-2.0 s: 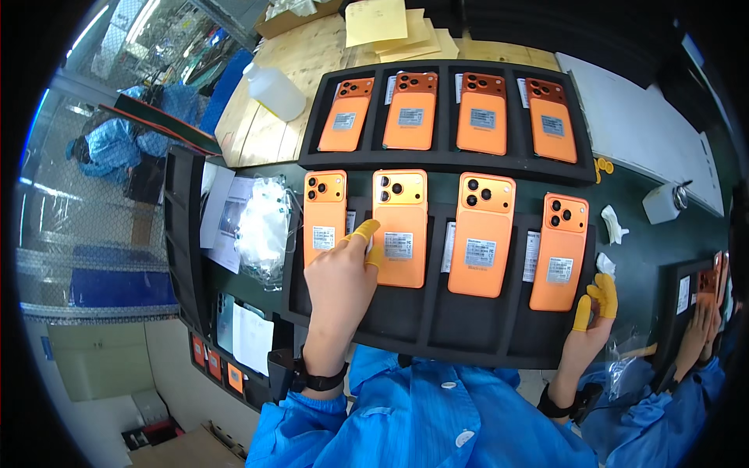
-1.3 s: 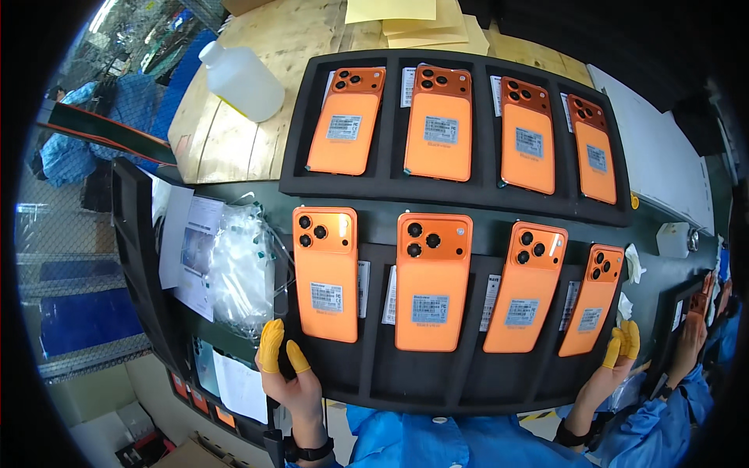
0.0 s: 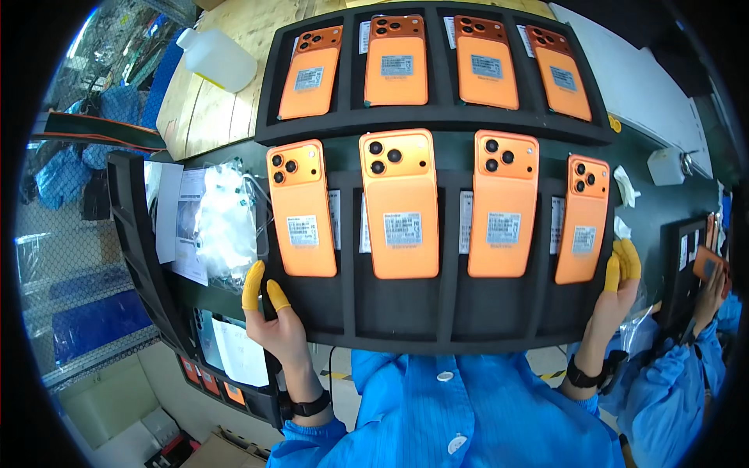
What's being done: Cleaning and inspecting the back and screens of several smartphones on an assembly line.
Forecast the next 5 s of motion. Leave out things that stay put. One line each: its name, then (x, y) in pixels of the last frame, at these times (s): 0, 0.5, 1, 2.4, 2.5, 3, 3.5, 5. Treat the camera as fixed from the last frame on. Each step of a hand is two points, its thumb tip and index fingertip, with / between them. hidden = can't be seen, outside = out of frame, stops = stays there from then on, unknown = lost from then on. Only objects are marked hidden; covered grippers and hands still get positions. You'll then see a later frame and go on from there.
black foam tray with four orange phones: (445, 260) (448, 260) (445, 252) (461, 244) (461, 245) (459, 245) (463, 259) (693, 113)
pile of clear plastic films: (231, 222) (231, 222) (231, 222) (229, 224) (224, 237) (223, 217) stops
left hand: (271, 287)/(256, 272) (274, 280)/(261, 264) (253, 293)/(244, 280) (246, 275)/(226, 259) (245, 285)/(224, 274) (243, 275)/(227, 256) (298, 307)/(293, 283) (660, 43)/(646, 31)
right hand: (614, 259)/(624, 243) (612, 251)/(619, 235) (596, 276)/(609, 263) (613, 256)/(617, 242) (613, 258)/(617, 244) (610, 259)/(617, 245) (612, 256)/(618, 244) (724, 187)/(723, 180)

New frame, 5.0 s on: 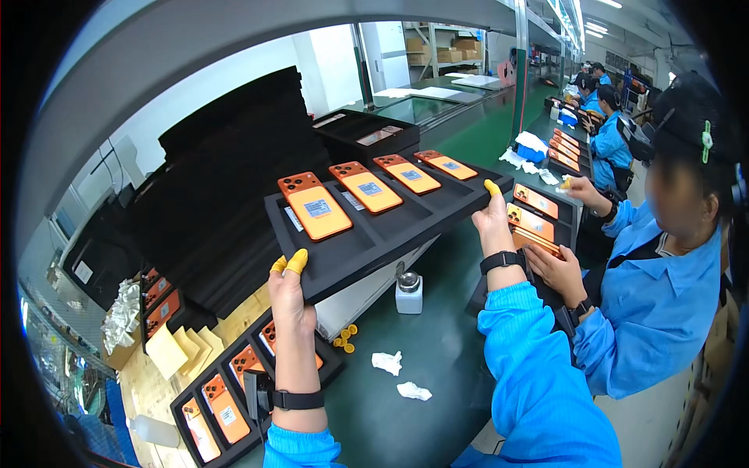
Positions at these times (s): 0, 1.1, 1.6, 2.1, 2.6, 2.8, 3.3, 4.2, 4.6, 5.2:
black foam tray with four orange phones: (386, 220) (403, 222) stops
black foam tray: (252, 386) (252, 386) (252, 386) (248, 397) (254, 391) (259, 406) outside outside stops
orange smartphone: (279, 339) (279, 339) (279, 339) (279, 339) (279, 339) (279, 339) (279, 339) (279, 339) (279, 339) (381, 433)
orange smartphone: (248, 372) (248, 372) (248, 372) (248, 372) (248, 372) (248, 372) (248, 372) (248, 372) (248, 372) outside
left hand: (297, 253)/(293, 249) (335, 270)/(341, 268) (146, 409)/(143, 393) (199, 450)/(192, 446) (189, 450)/(183, 447) (183, 467)/(174, 463) outside outside/(340, 463) outside/(332, 461) outside/(325, 460)
right hand: (483, 178)/(479, 175) (444, 216)/(442, 218) (407, 168)/(406, 149) (323, 338)/(325, 333) (318, 333)/(321, 327) (348, 342)/(348, 327) (465, 436)/(473, 420) (405, 466)/(396, 442) (399, 462)/(390, 440) (388, 456)/(379, 438)

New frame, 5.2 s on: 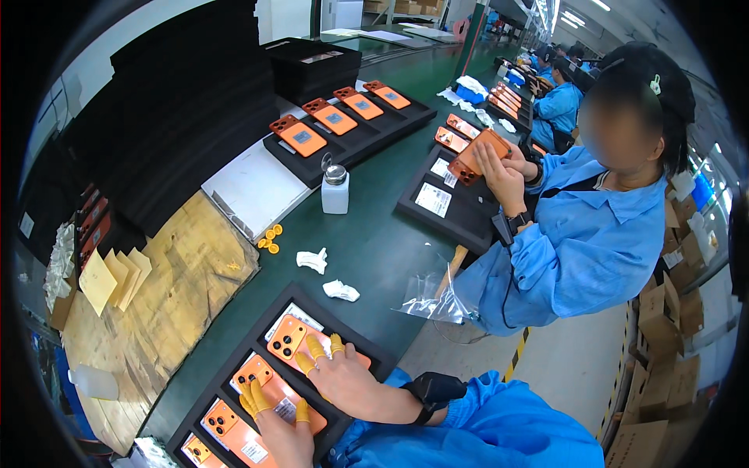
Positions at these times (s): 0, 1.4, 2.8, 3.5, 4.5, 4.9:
orange smartphone: (310, 349) (332, 311) (285, 368) (268, 370) (267, 377) (257, 384)
orange smartphone: (275, 398) (279, 379) (265, 389) (250, 392) (246, 397) (235, 408)
left hand: (299, 409)/(257, 383) (314, 381)/(268, 368) (266, 420)/(221, 362) (242, 411)/(214, 367) (261, 416)/(210, 374) (256, 434)/(199, 378)
right hand: (320, 374)/(309, 353) (337, 332)/(324, 300) (280, 424)/(257, 353) (262, 420)/(244, 369) (285, 446)/(259, 380) (288, 454)/(239, 385)

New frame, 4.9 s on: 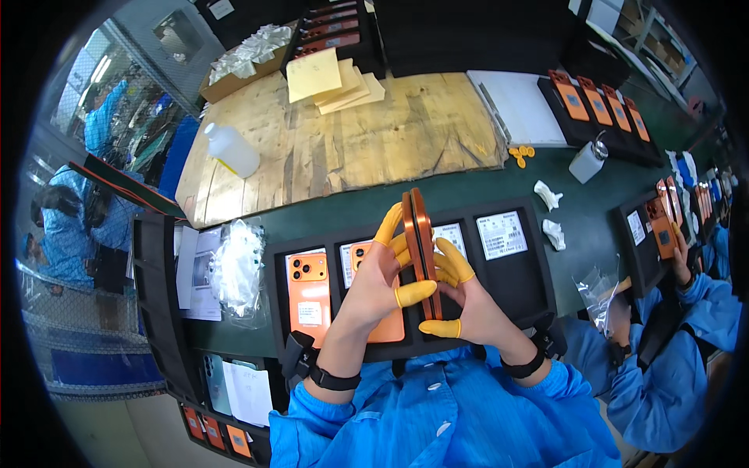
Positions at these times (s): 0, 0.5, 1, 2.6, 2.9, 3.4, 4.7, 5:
orange smartphone: (427, 252) (451, 282) (443, 285) (448, 329) (447, 331) (429, 320) (408, 244) (398, 238)
orange smartphone: (415, 254) (432, 281) (429, 283) (434, 328) (434, 330) (406, 333) (405, 229) (395, 223)
left hand: (436, 287)/(405, 206) (433, 323)/(423, 239) (429, 303)/(427, 247) (432, 337)/(451, 343) (436, 354)/(452, 351) (435, 335)/(422, 272) (364, 224)/(420, 219) (354, 223)/(413, 212)
right hand: (424, 327)/(438, 238) (427, 317)/(412, 237) (430, 269)/(429, 229) (451, 296)/(437, 297) (445, 297)/(439, 307) (436, 315)/(435, 250) (428, 262)/(442, 203) (420, 254)/(431, 196)

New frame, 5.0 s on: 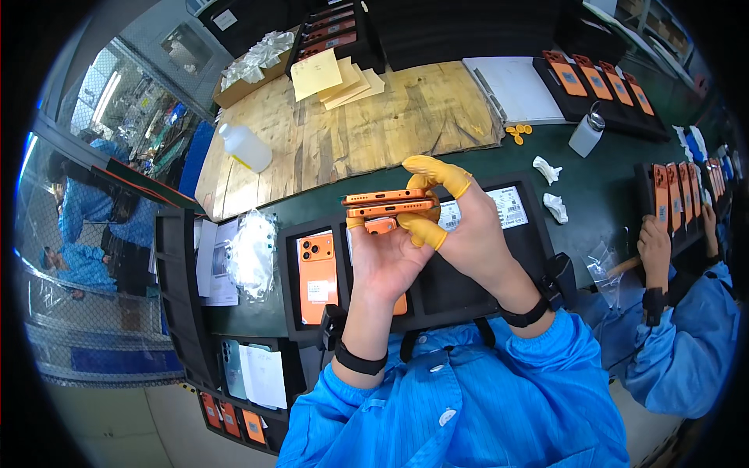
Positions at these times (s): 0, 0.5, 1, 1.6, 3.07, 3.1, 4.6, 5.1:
orange smartphone: (391, 209) (399, 214) (393, 222) (518, 210) (507, 204) (507, 205) (498, 206) (498, 206)
orange smartphone: (389, 197) (397, 201) (383, 242) (402, 238) (449, 210) stops
orange smartphone: (389, 281) (389, 281) (389, 281) (389, 281) (389, 281) (389, 281) (407, 255) (397, 237)
orange smartphone: (317, 278) (317, 278) (317, 278) (317, 278) (328, 264) (327, 270) (304, 291) (379, 254)
left hand: (354, 201)/(408, 188) (362, 204)/(410, 192) (376, 217)/(397, 204) (399, 219)/(407, 208) (347, 271)/(331, 253) (338, 278)/(320, 258) (273, 296)/(302, 261) (386, 270)/(354, 224)
right hand: (409, 221)/(413, 164) (414, 225)/(418, 171) (471, 275)/(473, 200) (534, 225)/(536, 204) (514, 224)/(517, 203) (517, 223)/(519, 203) (427, 270)/(429, 222) (422, 261)/(425, 206)

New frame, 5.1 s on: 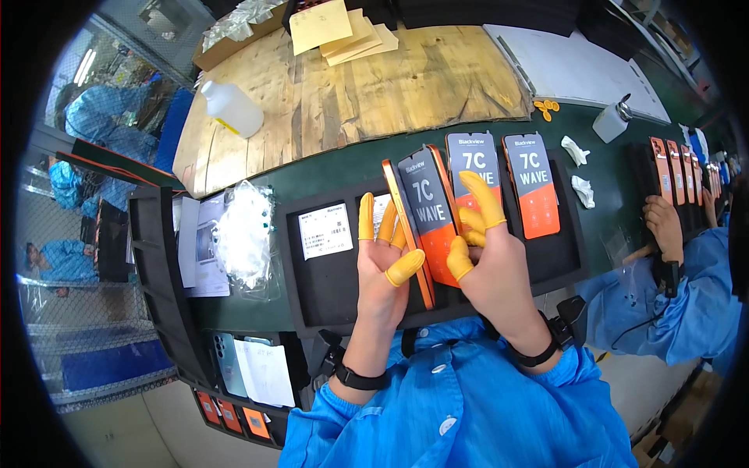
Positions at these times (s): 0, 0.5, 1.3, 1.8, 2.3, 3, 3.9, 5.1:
orange smartphone: (433, 216) (394, 239) (400, 228) (396, 240) (430, 252) (414, 268) (422, 268) (421, 251)
orange smartphone: (407, 234) (367, 253) (385, 235) (382, 247) (411, 264) (397, 279) (404, 278) (403, 265)
left hand: (423, 256)/(372, 197) (379, 253)/(369, 196) (402, 241)/(357, 183) (417, 250)/(374, 191) (429, 301)/(379, 206) (424, 304)/(386, 221) (424, 303)/(389, 217) (421, 281)/(386, 204)
right hand: (460, 245)/(469, 181) (415, 262)/(418, 211) (412, 285)/(411, 215) (408, 308)/(407, 225) (408, 303)/(394, 209) (406, 302)/(395, 210) (408, 300)/(400, 212) (465, 310)/(453, 300)

